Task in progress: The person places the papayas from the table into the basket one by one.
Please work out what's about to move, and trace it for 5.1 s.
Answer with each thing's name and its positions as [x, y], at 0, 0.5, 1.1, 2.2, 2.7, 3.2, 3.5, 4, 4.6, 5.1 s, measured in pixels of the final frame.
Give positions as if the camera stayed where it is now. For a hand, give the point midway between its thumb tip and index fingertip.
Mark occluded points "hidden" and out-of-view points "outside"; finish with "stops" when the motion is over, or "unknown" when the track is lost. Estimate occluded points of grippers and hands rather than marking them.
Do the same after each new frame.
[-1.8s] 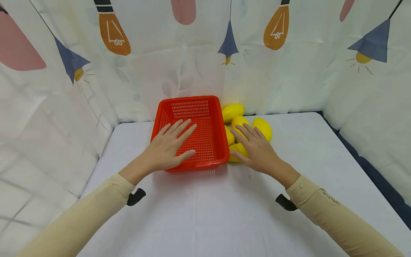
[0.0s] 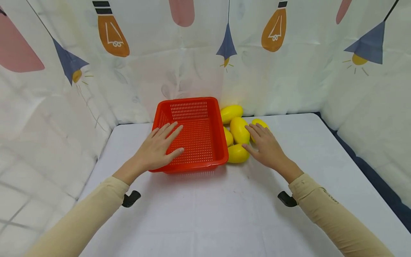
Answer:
left hand: [176, 139] [171, 140] [166, 139] [159, 141] unknown
right hand: [239, 137] [242, 135] [246, 134] [253, 132] [253, 132] unknown

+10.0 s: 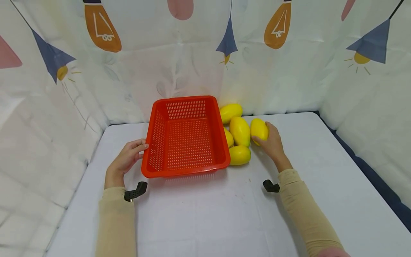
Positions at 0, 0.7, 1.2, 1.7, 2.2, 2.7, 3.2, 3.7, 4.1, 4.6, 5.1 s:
yellow papaya: [259, 131] [261, 131] [261, 127] [260, 123] [252, 119] [245, 118] [236, 120] [223, 126] [216, 130] [210, 137] [203, 142]
right hand: [256, 129] [258, 129] [258, 125] [257, 120] [249, 118] [241, 117] [233, 119] [219, 124] [211, 130] [205, 136] [196, 142]

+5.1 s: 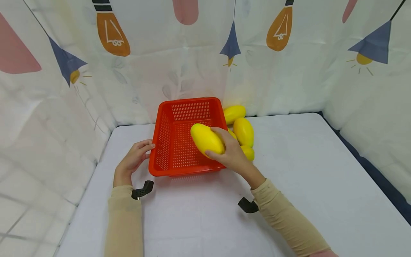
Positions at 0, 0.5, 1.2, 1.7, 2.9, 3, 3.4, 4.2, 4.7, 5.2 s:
yellow papaya: [208, 141] [201, 144] [193, 148] [190, 150] [184, 158] stops
right hand: [201, 141] [193, 145] [185, 149] [181, 151] [175, 157] [174, 157] [174, 155] [187, 145] [194, 142] [199, 139]

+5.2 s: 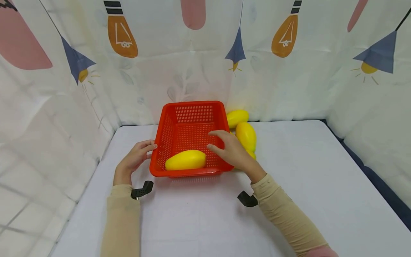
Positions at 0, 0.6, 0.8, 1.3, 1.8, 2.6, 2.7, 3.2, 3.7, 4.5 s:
right hand: [201, 141] [206, 137] [208, 136] [213, 134] [219, 133] [225, 131] [226, 131] [229, 131] [232, 130] [237, 130]

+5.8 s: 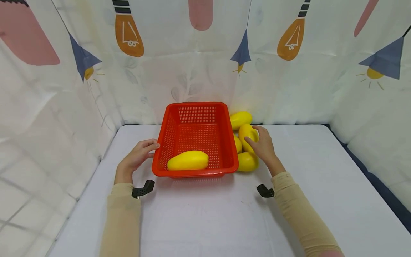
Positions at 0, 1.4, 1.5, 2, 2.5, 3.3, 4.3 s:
yellow papaya: [249, 138] [249, 138] [249, 137] [250, 136] [252, 135] [254, 132] [248, 124]
right hand: [244, 132] [246, 133] [246, 133] [248, 132] [250, 131] [253, 126] [247, 118]

